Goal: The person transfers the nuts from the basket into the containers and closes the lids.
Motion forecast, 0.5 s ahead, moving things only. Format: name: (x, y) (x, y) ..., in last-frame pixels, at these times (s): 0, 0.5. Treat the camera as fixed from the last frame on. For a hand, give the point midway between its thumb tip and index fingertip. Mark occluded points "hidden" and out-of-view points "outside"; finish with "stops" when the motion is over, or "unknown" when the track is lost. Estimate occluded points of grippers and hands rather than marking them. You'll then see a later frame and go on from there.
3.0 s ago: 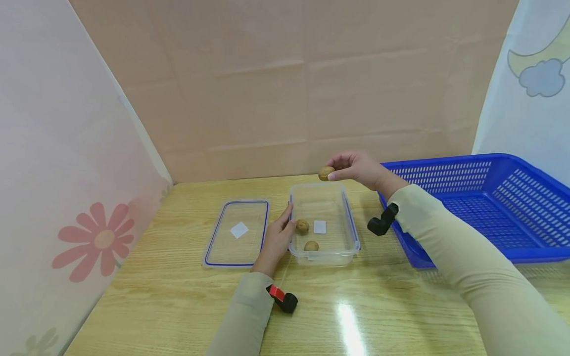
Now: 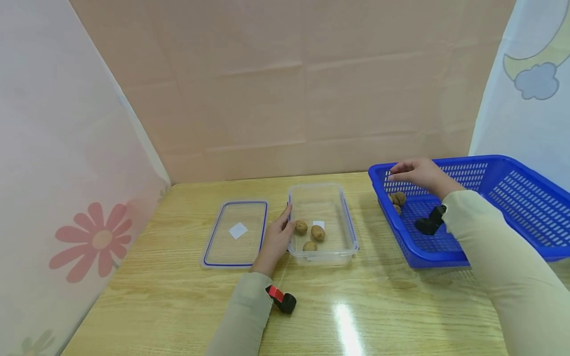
right hand: (397, 176) (405, 188)

